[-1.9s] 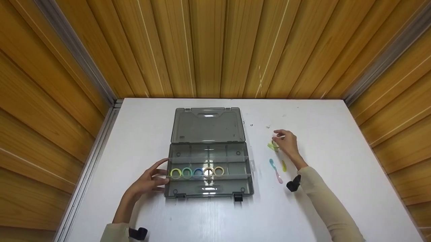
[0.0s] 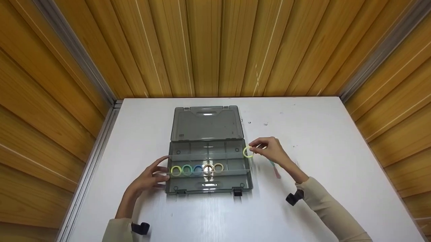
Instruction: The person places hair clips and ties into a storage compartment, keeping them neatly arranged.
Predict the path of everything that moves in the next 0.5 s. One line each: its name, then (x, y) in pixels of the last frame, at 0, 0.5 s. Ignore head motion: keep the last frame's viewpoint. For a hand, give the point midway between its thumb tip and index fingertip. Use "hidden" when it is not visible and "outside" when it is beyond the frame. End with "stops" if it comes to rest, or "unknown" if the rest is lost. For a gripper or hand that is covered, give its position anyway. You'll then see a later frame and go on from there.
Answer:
yellow-green hair tie: (249, 152) (234, 164)
right hand: (253, 150) (240, 162)

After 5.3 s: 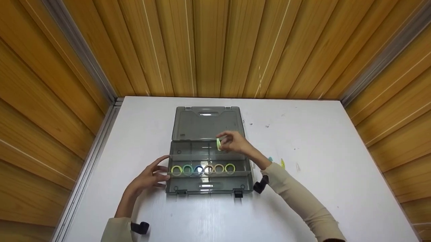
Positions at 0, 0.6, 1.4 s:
light green hair clip: (219, 144) (191, 152) (187, 151)
right hand: (222, 146) (196, 147) (192, 149)

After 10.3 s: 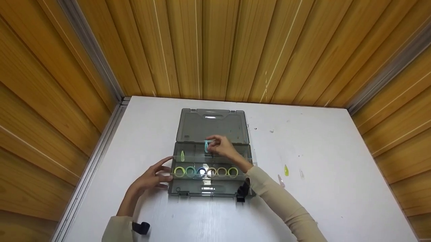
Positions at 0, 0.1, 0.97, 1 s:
turquoise hair clip: (206, 146) (204, 147) (197, 154) (197, 154)
right hand: (211, 148) (209, 148) (202, 155) (202, 155)

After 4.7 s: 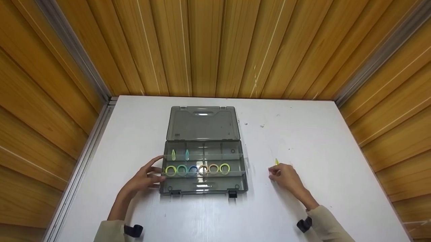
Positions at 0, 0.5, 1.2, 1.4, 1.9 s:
pink hair clip: (271, 175) (270, 174) (269, 171) (267, 169) (256, 160)
right hand: (274, 176) (272, 177) (273, 173) (272, 171) (259, 161)

